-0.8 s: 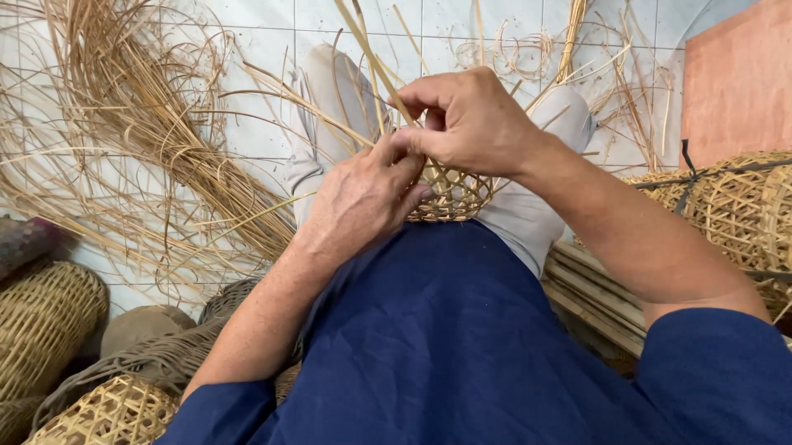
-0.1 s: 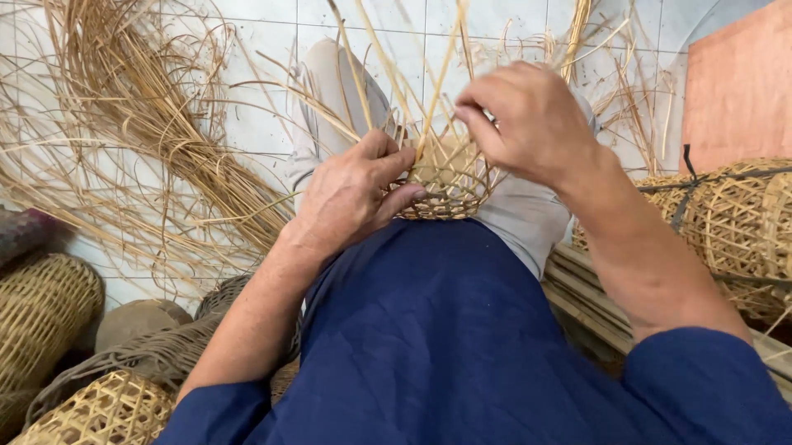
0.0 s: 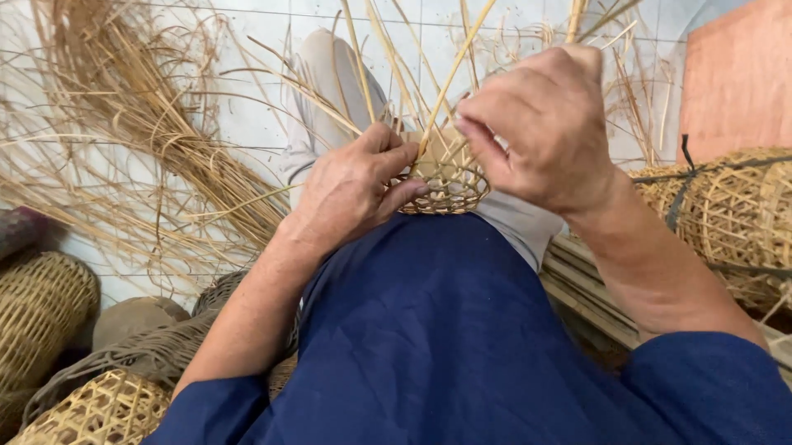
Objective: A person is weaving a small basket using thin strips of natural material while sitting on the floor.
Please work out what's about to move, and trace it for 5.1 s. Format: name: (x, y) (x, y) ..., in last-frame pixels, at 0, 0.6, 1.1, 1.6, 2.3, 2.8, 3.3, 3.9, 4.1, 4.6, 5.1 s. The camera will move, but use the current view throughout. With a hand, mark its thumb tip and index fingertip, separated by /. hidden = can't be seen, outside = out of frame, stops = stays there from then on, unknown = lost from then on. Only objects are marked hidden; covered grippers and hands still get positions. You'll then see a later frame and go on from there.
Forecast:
small unfinished woven basket: (439, 176) (435, 179) (435, 180) (443, 182) (443, 183) (445, 182) (451, 184) (450, 189) (442, 192) (449, 189) (448, 185)
left hand: (426, 186)/(418, 152) (432, 187)/(427, 148) (432, 193)/(433, 161) (432, 200)/(410, 143) (433, 204)/(429, 111) (402, 189)/(374, 186) (400, 147)/(406, 126) (416, 144)/(379, 152) (397, 162)/(382, 151) (411, 164)/(395, 143) (341, 223)/(329, 238)
right hand: (458, 109)/(469, 111) (441, 152)/(432, 152) (445, 153)/(458, 163) (448, 157)/(422, 154) (438, 186)/(444, 179) (442, 185)/(451, 189) (439, 178)/(445, 187) (431, 189)/(440, 189) (423, 199)/(425, 196) (434, 191)/(434, 186) (439, 177)/(429, 189)

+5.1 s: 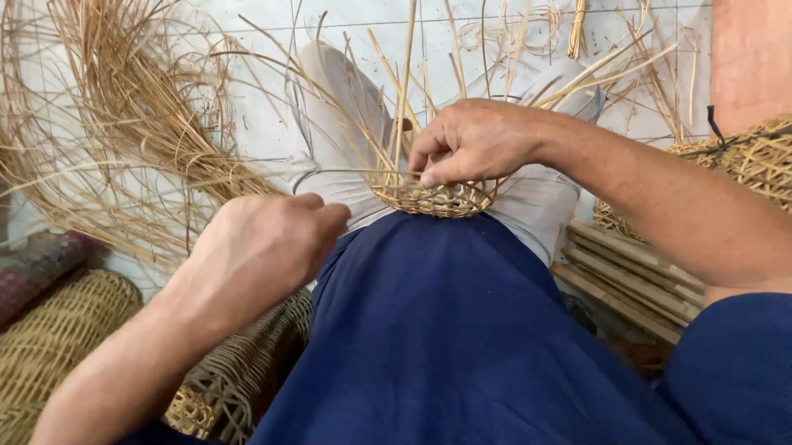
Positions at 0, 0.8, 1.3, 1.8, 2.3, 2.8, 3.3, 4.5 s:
small unfinished woven basket: (436, 183) (429, 171) (430, 177) (436, 176) (441, 177) (445, 171) (444, 175) (450, 172)
left hand: (327, 227)/(318, 243) (405, 169)/(389, 145) (419, 185)/(394, 130) (416, 185)/(403, 156) (424, 185)/(426, 147) (423, 167)/(420, 142) (428, 174)/(425, 133) (432, 181)/(432, 153)
right hand: (425, 176)/(417, 188) (413, 153)/(423, 163) (426, 184)/(437, 182) (436, 173)/(440, 173) (439, 179)/(443, 176) (448, 105)/(449, 88) (437, 119)/(403, 96) (420, 6)/(392, 38)

